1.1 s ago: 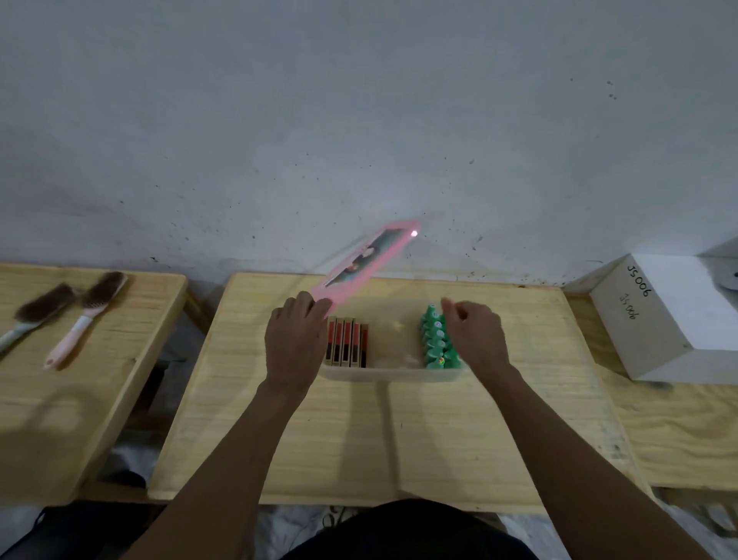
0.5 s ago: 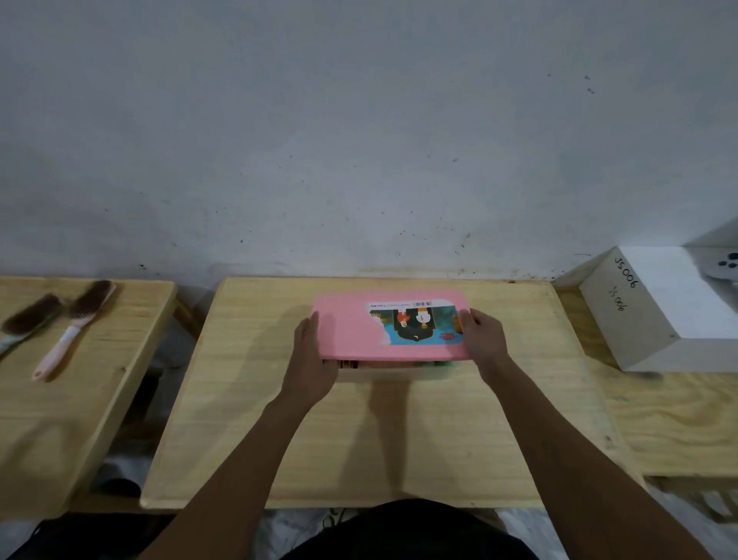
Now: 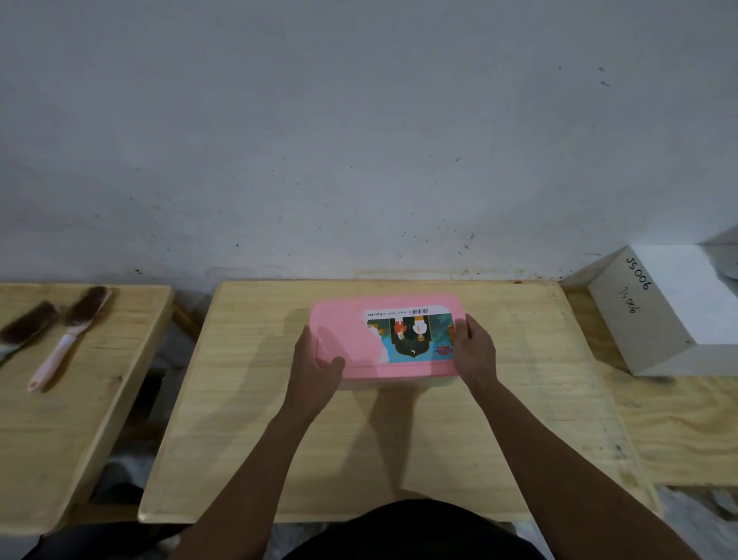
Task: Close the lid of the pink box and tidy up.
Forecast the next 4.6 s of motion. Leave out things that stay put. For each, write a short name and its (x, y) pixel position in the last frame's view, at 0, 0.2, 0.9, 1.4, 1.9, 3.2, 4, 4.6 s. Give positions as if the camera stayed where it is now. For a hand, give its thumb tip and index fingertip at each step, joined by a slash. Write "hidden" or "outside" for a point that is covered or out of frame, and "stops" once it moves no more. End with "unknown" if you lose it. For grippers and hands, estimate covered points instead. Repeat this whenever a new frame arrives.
pink lid with picture label: (387, 337) (385, 338) (373, 313) (384, 365) (394, 339) (383, 342) (385, 344) (386, 320)
left hand: (335, 358)/(315, 325) (320, 354)/(313, 332) (297, 305)/(291, 298) (351, 254)/(340, 255) (313, 321)/(310, 332) (340, 314)/(331, 301) (348, 316)/(340, 297) (324, 305)/(325, 326)
right hand: (463, 320)/(450, 330) (458, 323)/(445, 332) (456, 293)/(452, 327) (391, 271)/(390, 272) (453, 325)/(465, 320) (433, 315)/(439, 299) (435, 317)/(449, 301) (445, 312)/(443, 319)

